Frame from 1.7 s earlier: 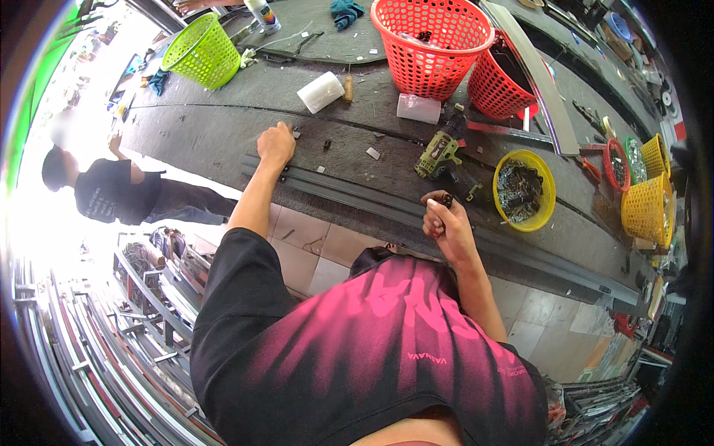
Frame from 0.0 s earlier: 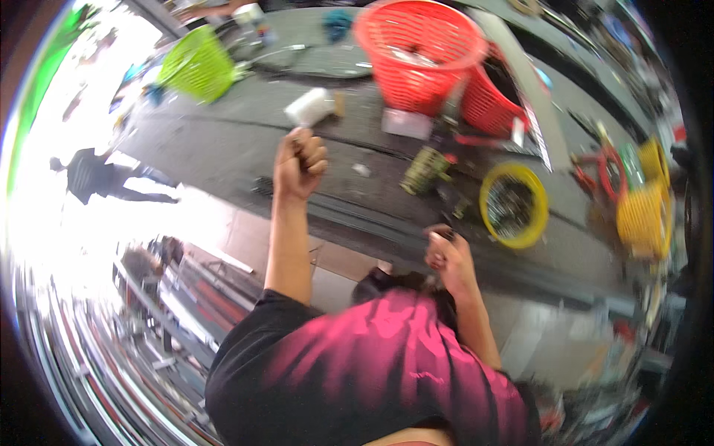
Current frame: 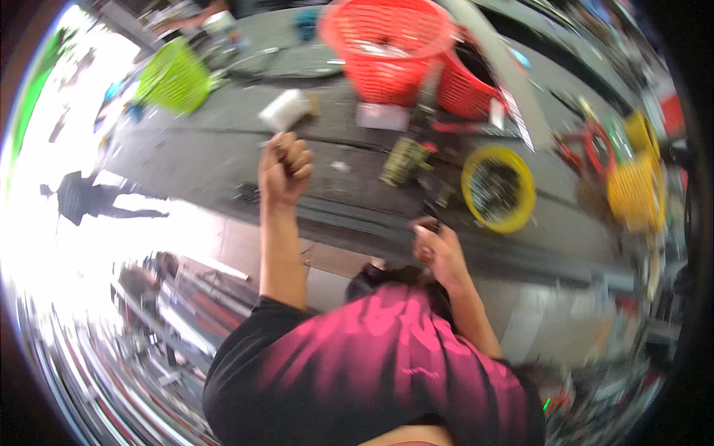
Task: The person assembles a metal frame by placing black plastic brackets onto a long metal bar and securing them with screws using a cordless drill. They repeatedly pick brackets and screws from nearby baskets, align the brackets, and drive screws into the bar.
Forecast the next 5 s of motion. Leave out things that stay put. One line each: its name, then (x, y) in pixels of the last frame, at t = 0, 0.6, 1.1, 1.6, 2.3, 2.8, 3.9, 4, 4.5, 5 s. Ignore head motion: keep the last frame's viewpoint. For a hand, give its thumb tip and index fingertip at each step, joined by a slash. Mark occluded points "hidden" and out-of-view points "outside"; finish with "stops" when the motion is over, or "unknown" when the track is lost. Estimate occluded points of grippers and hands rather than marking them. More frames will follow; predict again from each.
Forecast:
green cordless drill: (406, 162) (406, 162) (406, 162) (406, 162) (406, 162) (387, 143) (466, 177) (472, 181) (484, 188) (484, 188)
yellow bowl of screws and parts: (498, 188) (498, 188) (498, 188) (498, 188) (498, 188) (524, 187) (560, 195) stops
black plastic bracket: (432, 226) (519, 288) (578, 280) (582, 250) (531, 228) (529, 207) (604, 237) (607, 241) (601, 252) (598, 266)
left hand: (274, 134)/(273, 157) (540, 219)/(525, 232) (572, 233)/(569, 227) (544, 266)/(546, 259) (396, 185)/(377, 172) (393, 147)/(355, 136) (449, 156)/(415, 169) (447, 154)/(414, 165) (320, 46)/(312, 48) (312, 50)/(304, 56)
right hand: (418, 227)/(414, 229) (516, 288)/(509, 282) (577, 281)/(578, 274) (579, 252)/(581, 246) (520, 226)/(522, 231) (526, 203)/(521, 213) (604, 235)/(597, 235) (605, 240)/(599, 240) (600, 248)/(593, 248) (590, 260)/(584, 260)

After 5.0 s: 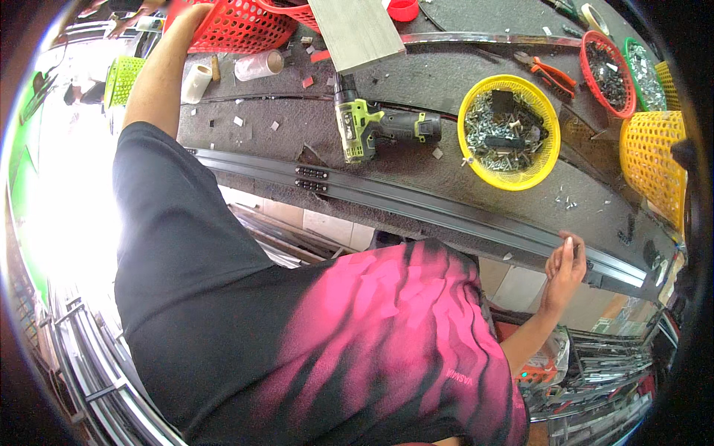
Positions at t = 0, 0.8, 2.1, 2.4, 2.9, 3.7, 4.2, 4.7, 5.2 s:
black plastic bracket: (581, 251) (570, 275) (579, 259) stops
left hand: (214, 17)/(214, 22) (150, 82)/(153, 53) (631, 257)/(634, 251) (630, 259)/(634, 255) (634, 258)/(639, 252) (613, 266)/(621, 265) (614, 268)/(624, 265) (608, 274)/(621, 270) (616, 280)/(632, 270)
right hand: (569, 240)/(561, 235) (579, 272)/(576, 264) (628, 266)/(631, 269) (630, 267)/(632, 270) (630, 267)/(634, 270) (632, 270)/(638, 268) (641, 273)/(638, 268) (639, 269)/(637, 265) (646, 270)/(645, 266)

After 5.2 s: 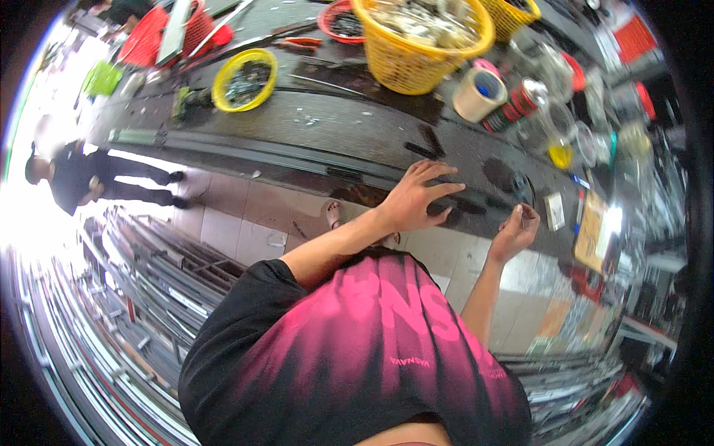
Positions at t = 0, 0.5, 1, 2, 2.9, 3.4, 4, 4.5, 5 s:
green cordless drill: (186, 100) (186, 100) (194, 102) (423, 208) (438, 247) (507, 268) (527, 266) (518, 254) (542, 281)
small silver screw: hidden hidden hidden hidden (369, 152) (428, 189) (447, 204) (461, 215) (470, 194)
left hand: (443, 209)/(459, 185) (210, 111)/(188, 108) (194, 92)/(189, 108) (295, 129)/(298, 120) (360, 148)/(365, 142) (418, 181)/(423, 178) (450, 219)/(449, 214) (449, 204)/(455, 205) (476, 204)/(463, 157)
right hand: (516, 204)/(517, 203) (317, 150)/(318, 141) (331, 141)/(332, 136) (393, 215)/(406, 203) (404, 256)/(414, 238) (472, 283)/(474, 263) (501, 283)/(507, 266) (496, 271)/(502, 253) (511, 291)/(511, 281)

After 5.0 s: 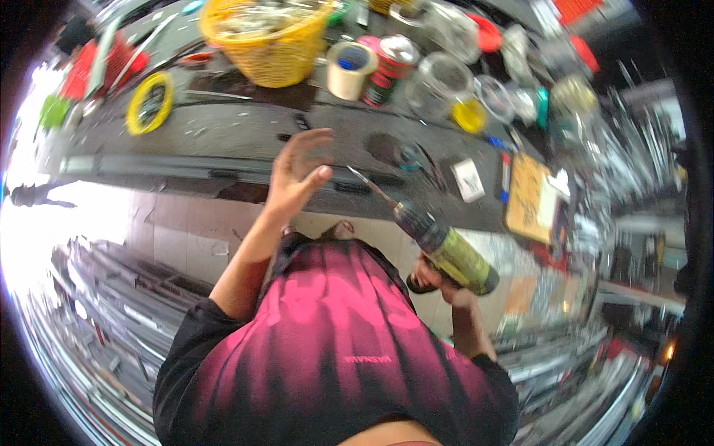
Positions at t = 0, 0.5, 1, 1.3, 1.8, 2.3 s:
green cordless drill: (452, 254) (440, 254) (436, 253) (435, 251) (415, 228) (387, 227)
small silver screw: (353, 171) (367, 185) (369, 192) (369, 192) (366, 185) hidden
left hand: (335, 177)/(327, 133) (344, 196)/(352, 183) (345, 194)/(355, 183) (347, 194)/(354, 185) (349, 198)/(354, 188) (352, 199)/(356, 190)
right hand: (419, 270)/(419, 258) (413, 267)/(414, 258) (413, 268)/(416, 258) (412, 267)/(414, 255) (426, 253)/(423, 214) (415, 230)/(411, 204)

